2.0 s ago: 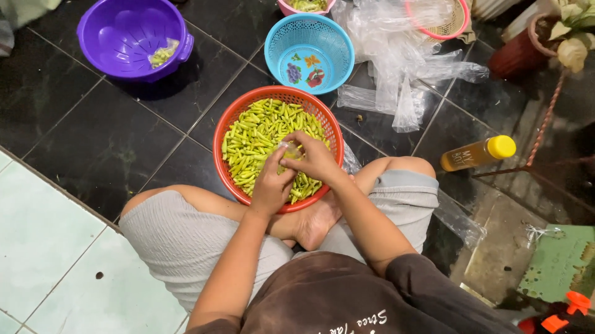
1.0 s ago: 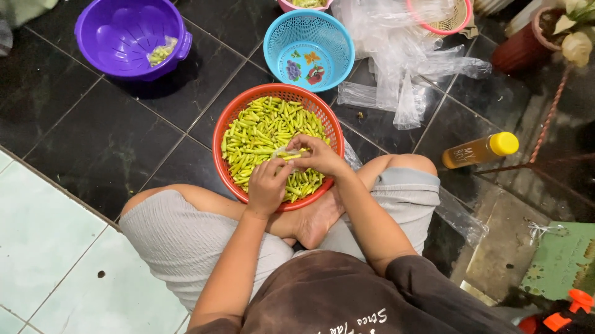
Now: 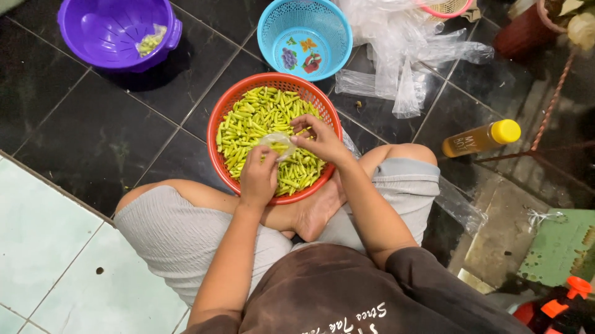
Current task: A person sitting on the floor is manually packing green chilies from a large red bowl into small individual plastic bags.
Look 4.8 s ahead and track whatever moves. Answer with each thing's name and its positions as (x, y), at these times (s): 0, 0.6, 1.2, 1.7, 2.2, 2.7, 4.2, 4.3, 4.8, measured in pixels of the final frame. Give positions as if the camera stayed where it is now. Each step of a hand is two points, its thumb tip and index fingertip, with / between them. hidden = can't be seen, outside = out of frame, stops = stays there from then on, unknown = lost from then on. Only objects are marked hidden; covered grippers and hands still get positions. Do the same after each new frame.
small clear plastic bag: (277, 146) (274, 140) (274, 150) (279, 152) (278, 153) (288, 157) (274, 151) (273, 145) (276, 146)
left hand: (275, 162)/(278, 160) (275, 155)/(275, 149) (279, 156)/(266, 146) (277, 155)/(268, 150) (272, 160)/(278, 158) (280, 171)/(282, 168) (271, 168)/(276, 161) (272, 163)/(276, 156) (277, 160)/(281, 151)
right hand: (291, 140)/(293, 123) (288, 168)/(295, 148) (281, 150)/(280, 150) (288, 139)/(282, 143) (283, 160)/(280, 150) (295, 142)/(291, 146) (302, 132)/(296, 129) (299, 136)/(294, 129) (313, 121)/(304, 122)

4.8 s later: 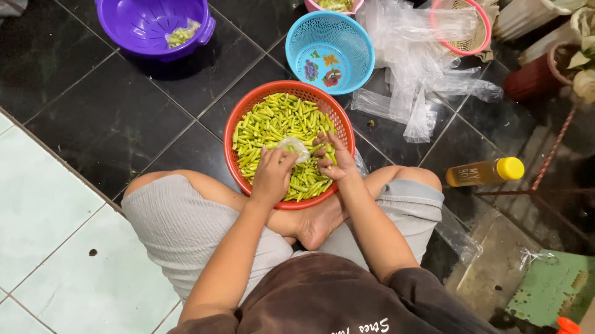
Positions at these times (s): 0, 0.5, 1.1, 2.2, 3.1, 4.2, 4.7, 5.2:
handful of green chilies: (325, 153) (304, 147) (297, 149) (296, 148) (297, 149) hidden hidden hidden
left hand: (291, 164)/(296, 156) (294, 168)/(299, 165) (292, 172)/(301, 167) (294, 171)/(300, 166) (296, 167)/(299, 165) (297, 166)/(301, 162) (292, 161)/(293, 159) (291, 161)/(292, 158)
right hand: (330, 132)/(320, 132) (289, 150)/(292, 144) (283, 141)/(282, 145) (296, 150)/(286, 141) (319, 138)/(308, 133) (297, 155)/(296, 150) (292, 165)/(305, 141) (285, 173)/(296, 146)

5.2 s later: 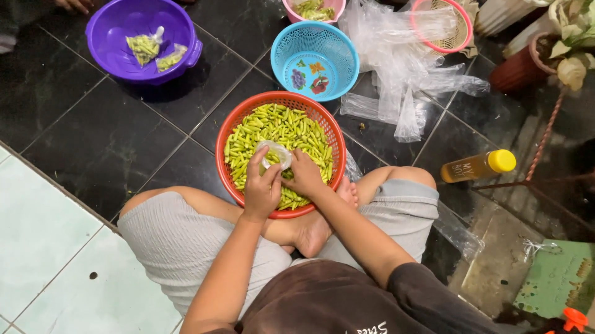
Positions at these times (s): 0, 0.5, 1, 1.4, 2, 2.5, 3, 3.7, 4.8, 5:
small clear plastic bag: (273, 156) (274, 156) (269, 156) (272, 157) (278, 158) (278, 159) (277, 162) (279, 161) (285, 159) (287, 162)
handful of green chilies: hidden hidden (287, 163) (301, 155) (308, 153) (313, 148) (288, 149) (285, 157) hidden hidden
left hand: (281, 169)/(281, 167) (280, 168)/(281, 166) (277, 168)/(279, 165) (279, 168)/(280, 165) (284, 173)/(284, 169) (286, 172)/(284, 170) (290, 173)/(290, 170) (292, 174)/(293, 173) (292, 174)/(291, 173) (295, 179)/(294, 176)
right hand: (278, 181)/(287, 155) (276, 190)/(284, 162) (282, 171)/(284, 154) (298, 156)/(294, 141) (315, 140)/(302, 136) (323, 133)/(310, 129) (286, 135)/(279, 136) (289, 140)/(281, 141) (296, 154)/(299, 148) (293, 163)/(294, 154)

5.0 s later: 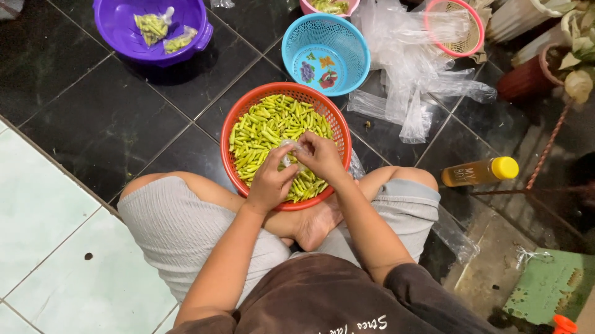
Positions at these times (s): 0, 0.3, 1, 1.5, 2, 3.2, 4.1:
small clear plastic bag: (291, 154) (271, 145) (271, 144) (278, 147) (285, 149) (288, 151) (289, 154)
handful of green chilies: hidden hidden (295, 165) (317, 158) (316, 159) (301, 146) (299, 152)
left hand: (299, 171)/(297, 168) (276, 154)/(276, 156) (276, 155)/(275, 159) (284, 158)/(281, 162) (290, 162)/(287, 163) (298, 168)/(297, 166) (297, 173)/(292, 170)
right hand: (297, 155)/(298, 147) (297, 155)/(299, 139) (291, 169)/(292, 157) (321, 142)/(311, 137) (323, 146)/(313, 140) (297, 130)/(295, 135) (307, 124)/(302, 134)

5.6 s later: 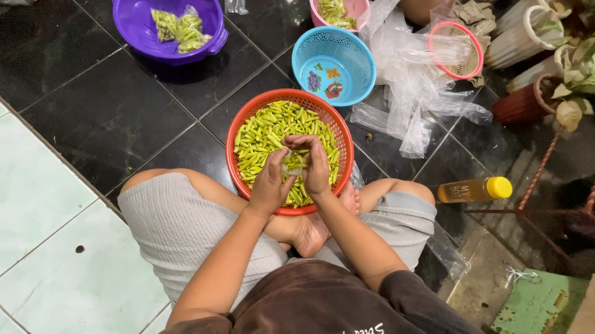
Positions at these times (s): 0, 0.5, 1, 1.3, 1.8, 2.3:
small clear plastic bag: (294, 163) (294, 161) (295, 166) (297, 168) (299, 162) (304, 184)
left hand: (295, 173)/(286, 150) (292, 175)/(296, 163) (295, 177)/(298, 167) (294, 181)/(294, 176) (291, 175)/(295, 169) (313, 192)/(310, 183)
right hand: (320, 141)/(298, 143) (334, 148)/(308, 132) (297, 158)/(298, 159) (296, 159)/(304, 153) (310, 165)/(304, 158) (310, 159)/(318, 169)

